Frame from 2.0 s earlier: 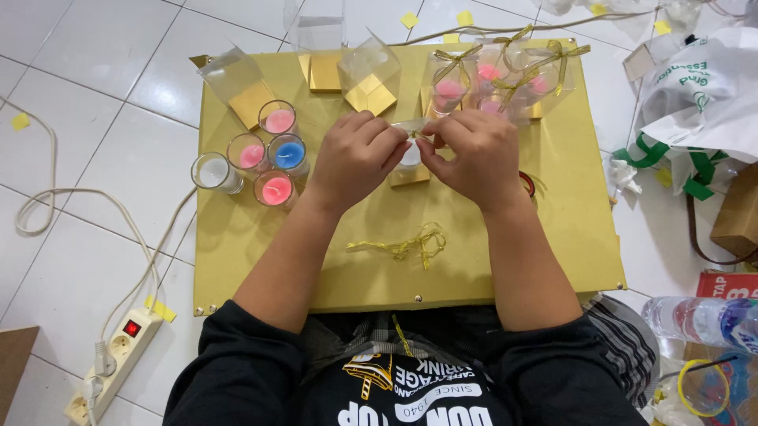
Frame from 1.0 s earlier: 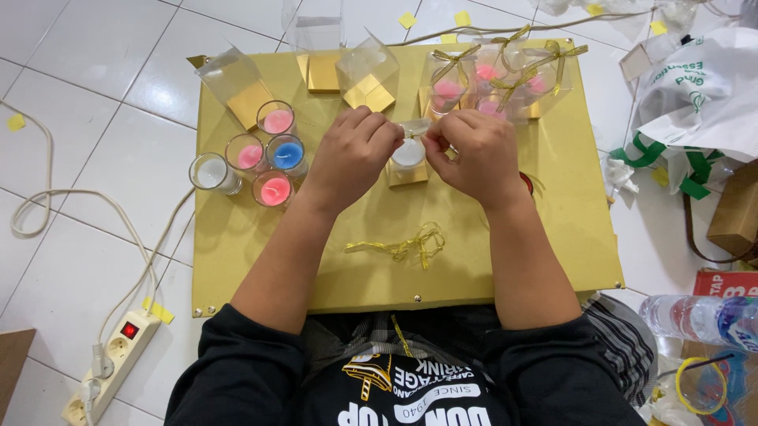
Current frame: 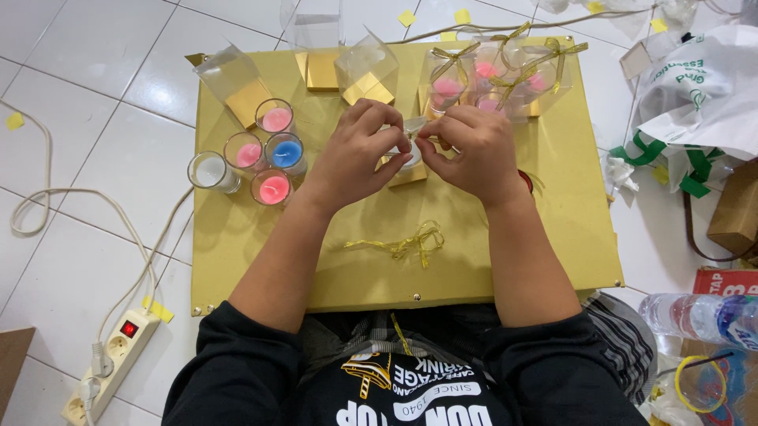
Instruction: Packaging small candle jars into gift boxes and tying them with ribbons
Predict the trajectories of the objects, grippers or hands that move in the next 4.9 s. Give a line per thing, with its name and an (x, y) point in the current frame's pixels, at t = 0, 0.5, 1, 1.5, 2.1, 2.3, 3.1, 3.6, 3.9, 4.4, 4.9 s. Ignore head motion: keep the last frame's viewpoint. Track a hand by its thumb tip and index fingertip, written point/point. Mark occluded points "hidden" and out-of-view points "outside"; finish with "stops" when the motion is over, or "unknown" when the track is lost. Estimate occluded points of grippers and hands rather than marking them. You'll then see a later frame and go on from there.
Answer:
left hand: (404, 153)/(395, 152) (397, 141)/(388, 148) (399, 140)/(387, 150) (405, 156)/(394, 159) (414, 158)/(403, 163) (417, 156)/(408, 160) (419, 150)/(418, 156) (419, 138)/(414, 151) (419, 132)/(413, 150) (415, 135)/(423, 131) (412, 131)/(419, 127)
right hand: (425, 136)/(426, 139) (427, 133)/(431, 137) (428, 133)/(431, 124) (423, 134)/(427, 139) (423, 138)/(427, 142) (424, 139)/(424, 142) (427, 137)/(426, 139) (427, 136)/(432, 136) (427, 134)/(434, 137) (416, 140)/(421, 146) (415, 147)/(419, 149)

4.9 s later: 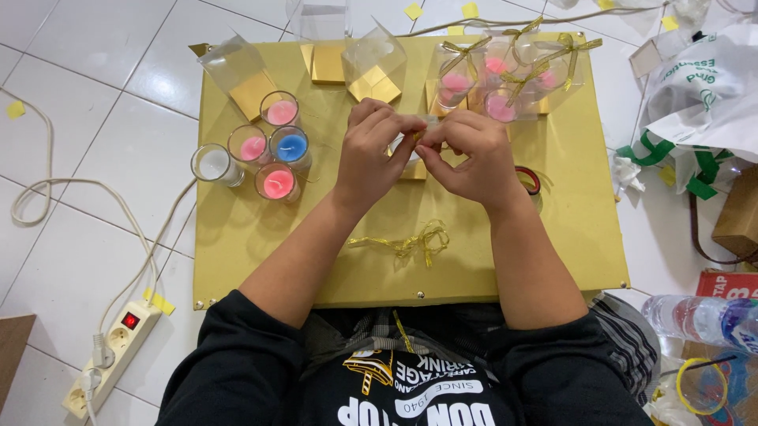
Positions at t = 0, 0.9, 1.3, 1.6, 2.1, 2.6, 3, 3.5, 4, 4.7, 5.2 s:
left hand: (417, 127)/(425, 123) (419, 131)/(420, 127) (418, 134)/(425, 124) (418, 128)/(424, 113) (417, 132)/(420, 117) (418, 129)/(425, 117) (416, 122)/(428, 127) (412, 120)/(424, 127) (412, 130)/(417, 129) (410, 125)/(423, 138) (418, 128)/(422, 141)
right hand: (420, 143)/(425, 145) (426, 133)/(428, 127) (428, 127)/(430, 126) (425, 129)/(428, 125) (424, 130)/(425, 124) (421, 129)/(422, 125) (430, 125)/(424, 118) (421, 125)/(419, 119) (422, 127)/(423, 126) (426, 132)/(426, 131) (430, 138)/(432, 137)

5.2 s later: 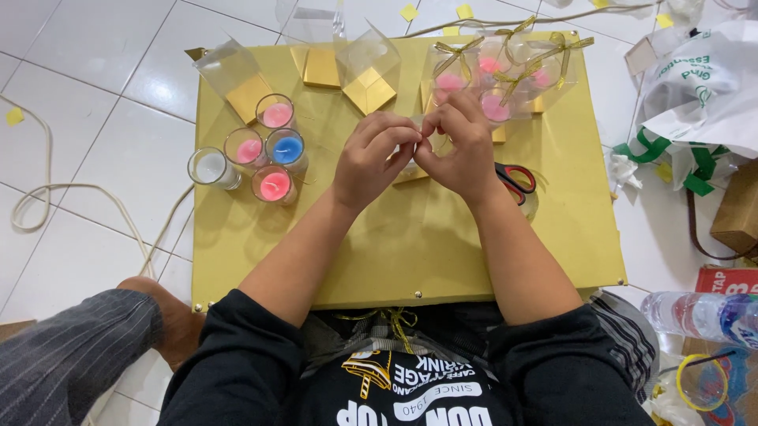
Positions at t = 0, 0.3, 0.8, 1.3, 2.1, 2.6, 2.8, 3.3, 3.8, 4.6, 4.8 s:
left hand: (413, 128)/(417, 140) (409, 126)/(415, 137) (409, 128)/(411, 134) (409, 131)/(409, 137) (416, 138)/(411, 138) (410, 138)/(405, 140) (406, 139)/(401, 141) (401, 139)/(398, 140) (400, 140)/(397, 132) (407, 133)/(420, 111) (420, 139)/(424, 124)
right hand: (425, 137)/(427, 136) (422, 137)/(425, 135) (418, 133)/(423, 128) (417, 134)/(418, 128) (430, 136)/(427, 134) (428, 137)/(428, 136) (430, 137)/(432, 136) (441, 137)/(443, 136) (442, 135)/(441, 132) (411, 150)/(433, 147) (428, 134)/(434, 134)

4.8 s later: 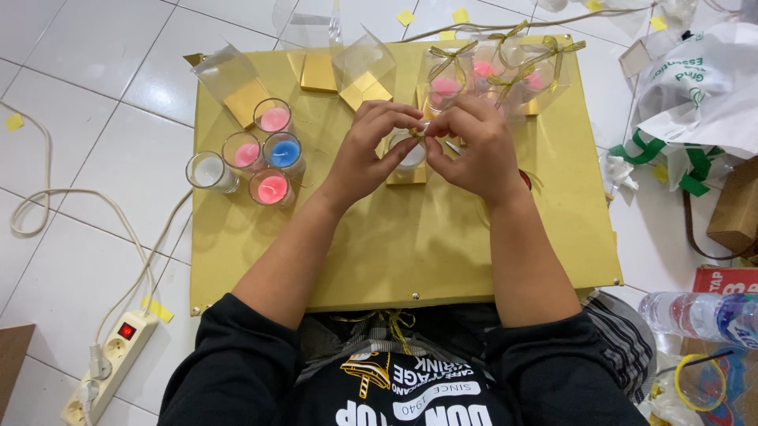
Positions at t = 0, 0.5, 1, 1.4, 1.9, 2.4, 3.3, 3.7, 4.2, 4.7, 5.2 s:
left hand: (419, 140)/(423, 126) (403, 130)/(397, 135) (392, 131)/(391, 138) (389, 131)/(386, 136) (416, 144)/(415, 118) (432, 145)/(422, 133) (428, 140)/(422, 126) (425, 138)/(422, 130) (423, 138)/(423, 131) (419, 135)/(415, 126) (413, 138)/(414, 128)
right hand: (426, 135)/(432, 135) (430, 130)/(440, 132) (430, 131)/(440, 137) (431, 132)/(442, 138) (427, 140)/(439, 142) (432, 133)/(433, 129) (427, 118)/(428, 120) (428, 117)/(428, 118) (435, 113)/(431, 117) (426, 119)/(431, 121) (429, 120)/(429, 122)

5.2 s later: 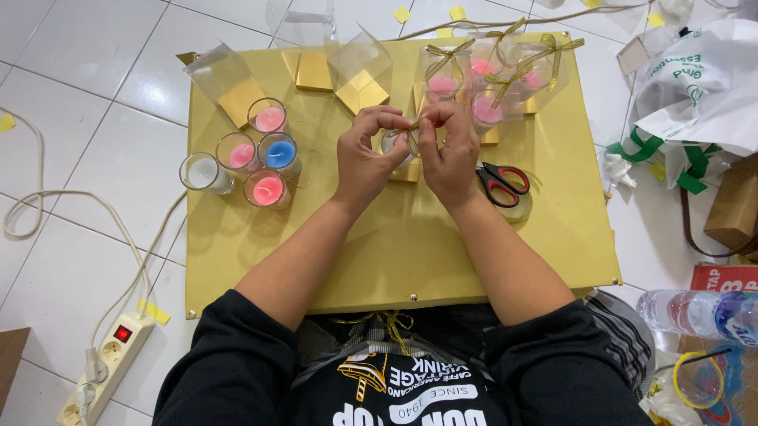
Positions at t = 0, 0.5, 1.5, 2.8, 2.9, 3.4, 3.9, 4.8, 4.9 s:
left hand: (408, 137)/(409, 127) (379, 131)/(398, 119) (401, 131)/(404, 128) (404, 134)/(404, 131) (397, 131)/(396, 127) (386, 140)/(378, 119) (389, 132)/(385, 130) (397, 133)/(392, 125) (408, 141)/(400, 124)
right hand: (424, 119)/(424, 121) (418, 121)/(419, 124) (418, 128)/(424, 132) (414, 123)/(416, 126) (417, 123)/(417, 123) (436, 120)/(435, 112) (414, 130)/(413, 126) stops

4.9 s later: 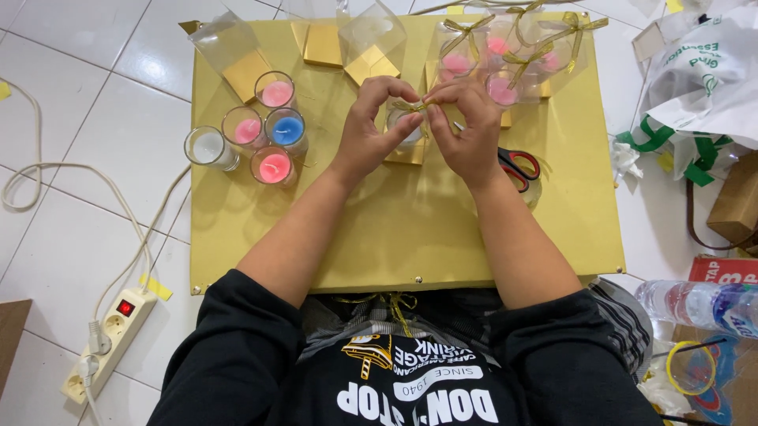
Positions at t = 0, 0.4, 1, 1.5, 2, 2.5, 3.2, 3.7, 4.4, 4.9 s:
clear gift box with white candle: (406, 131) (406, 132) (406, 130) (406, 131) (407, 125) (419, 112) (425, 95) (430, 88) (438, 85) (444, 86)
gold ribbon: (419, 108) (422, 106) (423, 105) (417, 110) (414, 104) (425, 91) (431, 70) (436, 64) (447, 61) (456, 63)
red and black scissors: (509, 163) (509, 163) (509, 163) (509, 163) (509, 163) (509, 163) (509, 163) (509, 163) (475, 172) (471, 174)
left hand: (420, 119)/(412, 101) (421, 118)/(418, 109) (421, 112)/(420, 107) (406, 107)/(404, 51) (398, 148)/(412, 87) (417, 136)/(410, 78) (425, 119)/(415, 61) (427, 119)/(402, 55) (433, 119)/(415, 57) (436, 115)/(421, 61)
right hand: (431, 107)/(430, 104) (432, 104)/(430, 101) (434, 98)/(428, 100) (462, 92)/(467, 67) (516, 90)/(537, 60) (476, 115)/(535, 66) (483, 111)/(520, 79) (483, 134)/(520, 89) (465, 178)/(471, 162) (484, 120)/(516, 83)

